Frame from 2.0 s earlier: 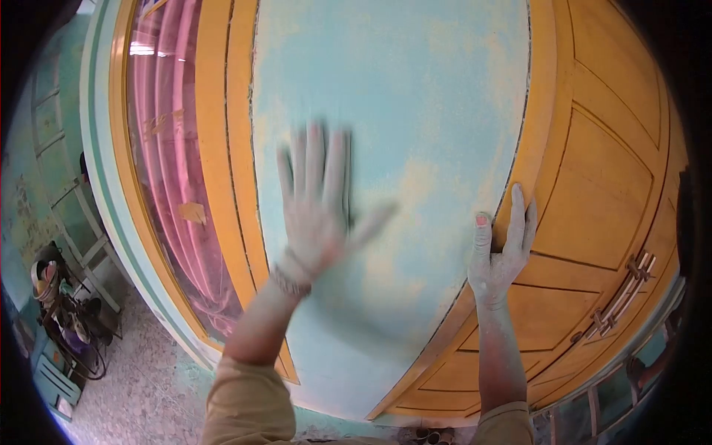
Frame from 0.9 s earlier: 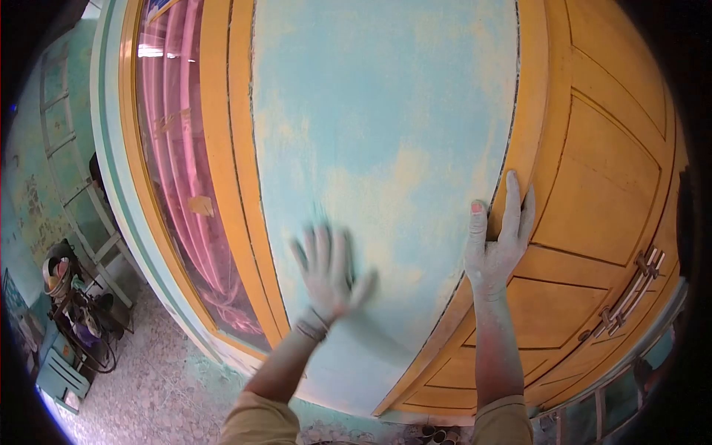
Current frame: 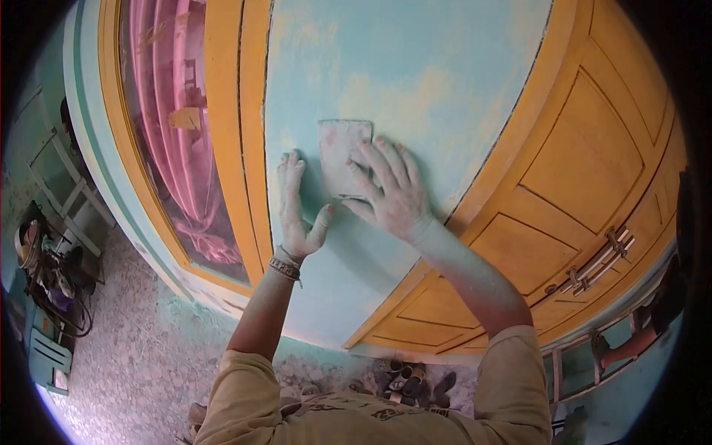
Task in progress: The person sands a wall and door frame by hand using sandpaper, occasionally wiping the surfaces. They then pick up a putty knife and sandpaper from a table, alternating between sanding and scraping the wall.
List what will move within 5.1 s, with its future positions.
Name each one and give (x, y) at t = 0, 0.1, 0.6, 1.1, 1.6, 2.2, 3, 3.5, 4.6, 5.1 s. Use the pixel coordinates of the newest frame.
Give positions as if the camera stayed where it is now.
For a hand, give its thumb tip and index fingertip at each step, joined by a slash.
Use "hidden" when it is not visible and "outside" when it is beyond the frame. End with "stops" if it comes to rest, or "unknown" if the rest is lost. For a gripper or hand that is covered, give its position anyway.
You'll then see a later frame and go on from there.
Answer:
folded dusty sandpaper: (344, 158) (343, 157) (338, 160) (333, 193) (299, 296) (295, 366) outside outside (254, 407) (250, 383)
putty knife with wooden handle: hidden hidden hidden hidden outside outside outside outside (251, 338) (284, 332)
left hand: (326, 203)/(298, 162) (313, 216)/(290, 185) (324, 208)/(324, 195) (319, 220)/(326, 215) (274, 293)/(272, 294) (292, 382)/(293, 379) outside outside (252, 412)/(256, 411) (247, 386)/(248, 383)
right hand: (350, 202)/(358, 164) (348, 200)/(355, 162) (341, 198)/(340, 156) (332, 233)/(334, 186) (323, 291)/(323, 286) (307, 369)/(309, 362) (256, 436)/(252, 437) outside/(184, 444) (266, 388)/(268, 385) (272, 375)/(277, 372)

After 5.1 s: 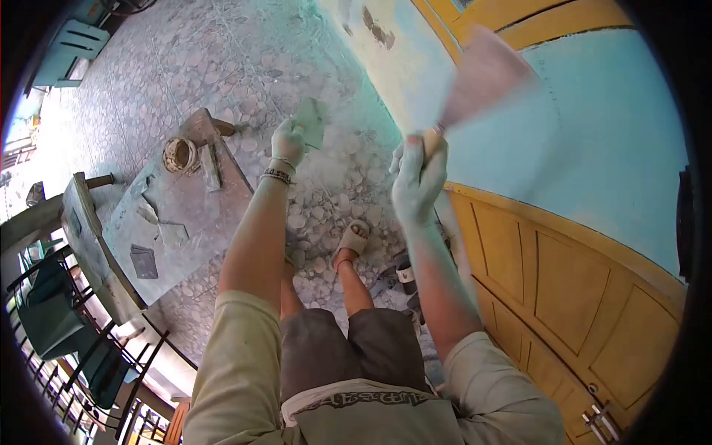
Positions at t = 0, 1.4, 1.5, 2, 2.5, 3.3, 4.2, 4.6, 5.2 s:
folded dusty sandpaper: (308, 125) (321, 151) (308, 158) (343, 224) (311, 148) (268, 166) (256, 182) (251, 167) (267, 171)
putty knife with wooden handle: (462, 102) (365, 189) (378, 183) (351, 170) (432, 156) (432, 165) (319, 159) (312, 204) (389, 190)
left hand: (300, 126)/(306, 123) (307, 148)/(311, 153) (303, 161)/(307, 164) (320, 211)/(332, 208) (287, 146)/(293, 141) (258, 160)/(264, 156) (248, 190)/(256, 201) (248, 173)/(252, 180) (258, 176)/(262, 180)
right hand: (382, 145)/(386, 145) (373, 207)/(382, 206) (374, 214)/(380, 216) (356, 218)/(362, 210) (368, 187)/(369, 189) (314, 197)/(321, 198) (278, 200)/(287, 203) (298, 233)/(308, 227) (299, 221)/(308, 220)

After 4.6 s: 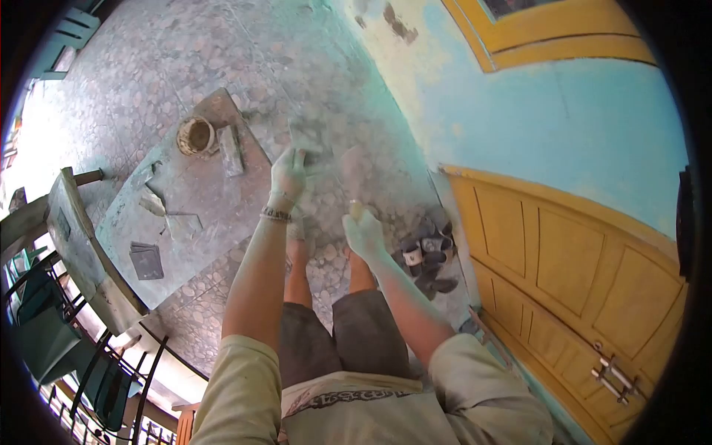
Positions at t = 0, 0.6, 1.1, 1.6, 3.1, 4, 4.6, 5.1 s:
folded dusty sandpaper: (306, 142) (315, 149) (327, 177) (356, 184) (357, 182) (308, 171) (331, 172) (318, 165)
putty knife with wooden handle: (354, 184) (442, 168) (345, 200) (417, 145) (413, 148) (429, 162) (410, 144) (389, 155)
left hand: (304, 149)/(304, 157) (308, 153)/(308, 158) (314, 159)/(315, 166) (339, 177)/(345, 186) (337, 208)/(339, 193) (305, 164)/(307, 165) (302, 175)/(309, 181) (315, 177)/(324, 182)
right hand: (351, 210)/(359, 204) (370, 194)/(372, 194) (351, 208)/(357, 212) (376, 165)/(386, 168) (372, 170)/(381, 172) (388, 197)/(389, 205) (371, 178)/(376, 186) (344, 190)/(353, 191)

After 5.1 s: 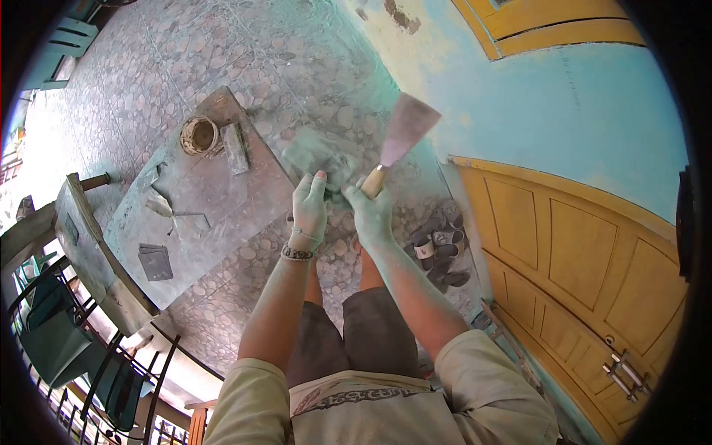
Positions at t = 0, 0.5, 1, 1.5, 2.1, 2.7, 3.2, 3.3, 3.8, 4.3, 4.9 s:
folded dusty sandpaper: (323, 159) (321, 153) (331, 173) (289, 195) (228, 279) (326, 265) (548, 235) (577, 216) (666, 169) hidden hidden
putty knife with wooden handle: (396, 147) (416, 157) (470, 179) (326, 202) (219, 208) (232, 215) (232, 215) (232, 215) hidden hidden hidden
left hand: (320, 172)/(330, 177) (315, 161)/(320, 168) (320, 179)/(326, 185) (279, 205)/(288, 206) (231, 288)/(239, 288) (308, 254)/(318, 251) (537, 223)/(529, 221) (561, 224)/(553, 225) (669, 174)/(665, 171) unknown
right hand: (350, 184)/(360, 186) (394, 202)/(402, 203) (387, 203)/(396, 204) (335, 236)/(343, 233) (248, 220)/(254, 207) (346, 265)/(345, 266) (554, 268)/(549, 257) (576, 256)/(573, 245) (661, 202)/(654, 191) unknown

